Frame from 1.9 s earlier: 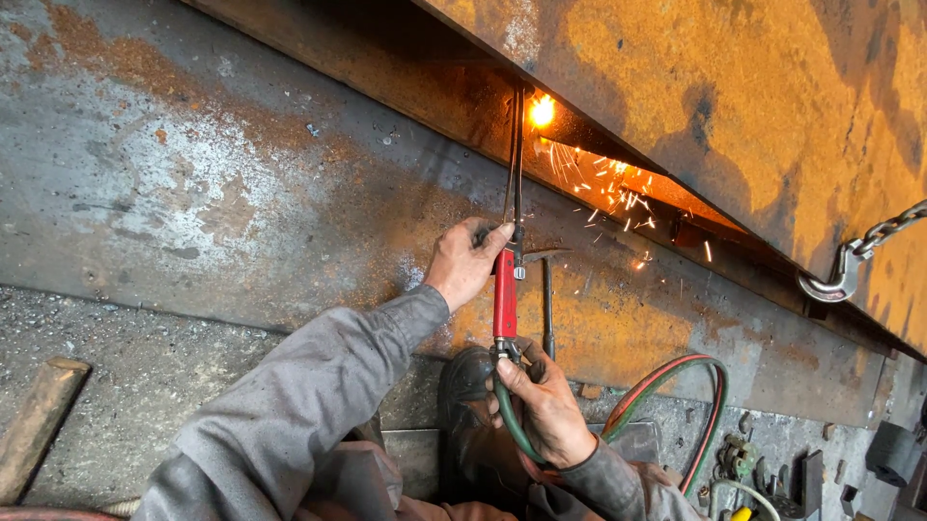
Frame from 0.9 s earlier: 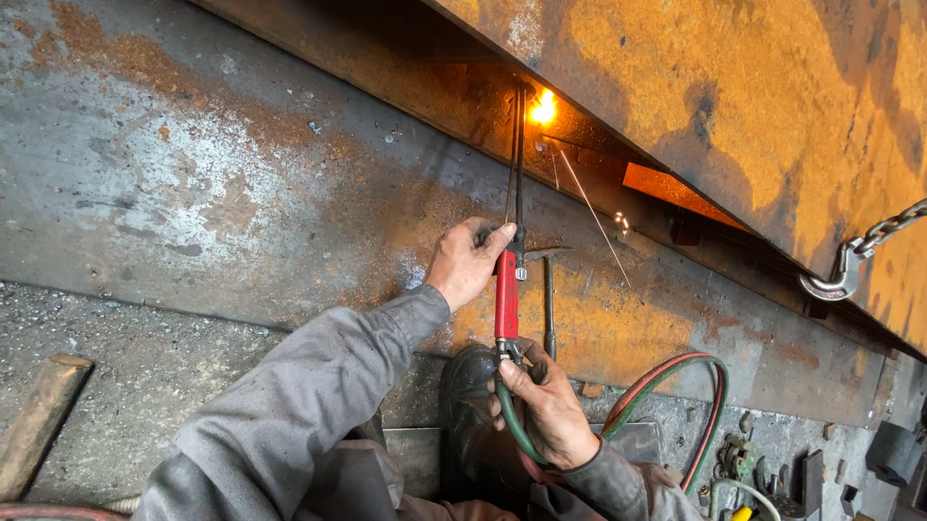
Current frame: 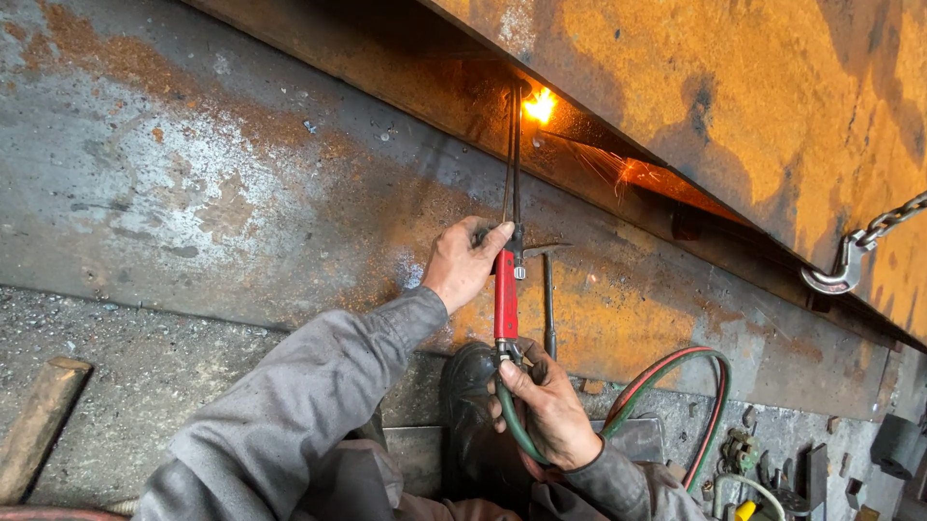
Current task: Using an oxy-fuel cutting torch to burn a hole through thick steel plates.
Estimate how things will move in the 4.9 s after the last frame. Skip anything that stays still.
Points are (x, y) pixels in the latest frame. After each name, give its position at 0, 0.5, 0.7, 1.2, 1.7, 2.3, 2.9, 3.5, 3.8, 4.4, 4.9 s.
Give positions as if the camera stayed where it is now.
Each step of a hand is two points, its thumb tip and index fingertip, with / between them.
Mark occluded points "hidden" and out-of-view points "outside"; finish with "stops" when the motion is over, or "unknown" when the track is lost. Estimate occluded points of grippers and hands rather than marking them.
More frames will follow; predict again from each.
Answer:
red and green twin gas hose: (694, 352) (695, 351) (694, 350) (695, 349) (695, 349) (695, 347) (695, 344) (697, 344) (697, 345) (699, 340) (705, 333)
left hand: (508, 229)/(498, 238) (507, 230)/(497, 236) (507, 230)/(497, 236) (510, 232)/(499, 237) (510, 233)/(500, 240) (510, 236)/(503, 240) (508, 240)/(508, 235) (511, 241)/(509, 236) stops

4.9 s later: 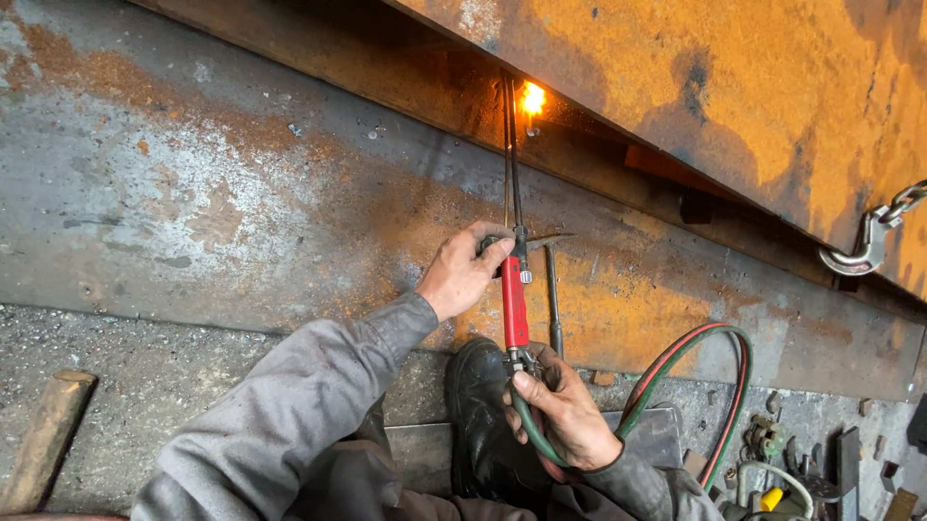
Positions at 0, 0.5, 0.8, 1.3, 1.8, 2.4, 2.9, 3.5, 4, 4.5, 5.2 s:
red-handled cutting torch: (513, 297) (515, 300) (517, 303) (516, 311) stops
red and green twin gas hose: (713, 329) (725, 318) (736, 310) (742, 302) stops
left hand: (509, 244)/(507, 237) (507, 250)/(504, 246) (506, 255)/(504, 250) (504, 270)/(501, 263) stops
right hand: (521, 375)/(510, 352) (526, 378)/(516, 354) (525, 381)/(517, 361) (524, 390)/(519, 360) stops

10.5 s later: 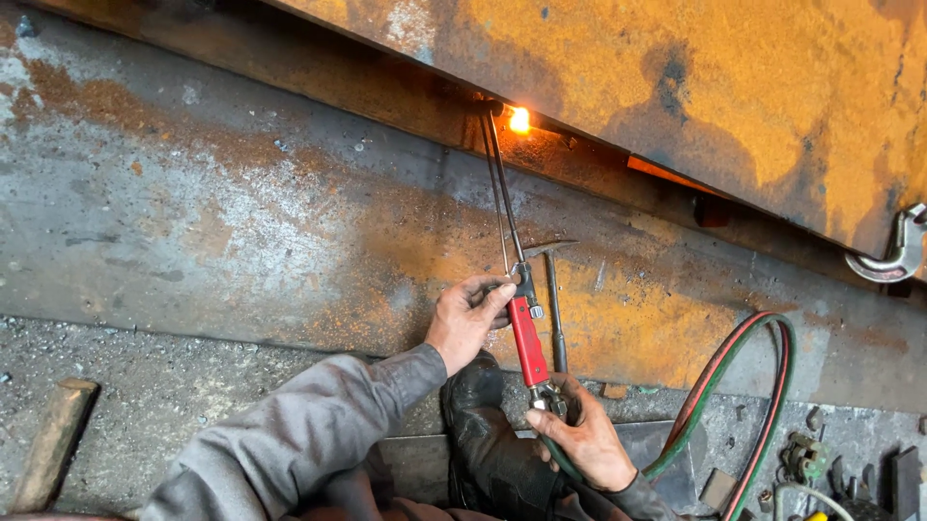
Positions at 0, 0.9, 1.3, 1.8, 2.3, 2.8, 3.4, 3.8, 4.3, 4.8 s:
red-handled cutting torch: (524, 333) (540, 326) (544, 321) (542, 323) (542, 325) (542, 327) stops
red and green twin gas hose: (760, 318) (704, 333) (691, 333) (688, 331) (697, 328) (701, 324) (701, 324) (702, 323) (706, 323) (749, 330)
left hand: (506, 292)/(511, 285) (529, 283)/(530, 280) (537, 281)/(535, 278) (533, 283)/(530, 278) (533, 286)/(530, 283) (532, 286)/(530, 284) (531, 289)/(529, 286) (531, 290)/(527, 287) (534, 293)/(531, 289) (527, 298)/(527, 287)
right hand: (531, 416)/(539, 381) (547, 407)/(556, 372) (550, 402)/(556, 370) (549, 403)/(557, 369) (551, 405)/(561, 372) (551, 407)/(560, 374) (551, 410)/(559, 376) (552, 411)/(559, 376) (555, 411)/(562, 377) (557, 416)/(565, 380)

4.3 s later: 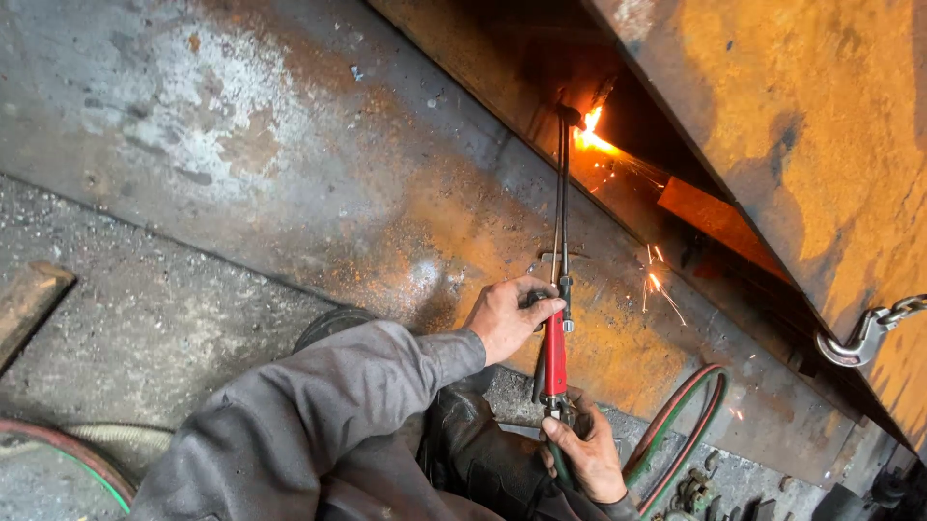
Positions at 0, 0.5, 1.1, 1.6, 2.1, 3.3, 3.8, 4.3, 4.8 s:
red-handled cutting torch: (555, 344) (551, 346) (522, 357) (524, 362) (494, 365) (416, 251) (458, 360) (498, 370) (593, 357)
red and green twin gas hose: (705, 372) (735, 386) (780, 399) (677, 407) outside outside (653, 356) (693, 352) (695, 382)
left hand: (559, 307)/(552, 302) (553, 311)/(550, 300) (507, 325)/(510, 307) (536, 347)/(534, 328) (535, 390)/(528, 368) (306, 472)/(302, 433) (99, 477)/(88, 450) (180, 413)/(213, 400) (611, 330)/(598, 265)
right hand: (548, 422)/(554, 391) (546, 427)/(554, 393) (524, 443)/(523, 404) (509, 427)/(514, 391) (509, 376)/(489, 367) (457, 309)/(443, 289) (524, 412)/(500, 363) (534, 463)/(526, 417) (584, 431)/(570, 406)

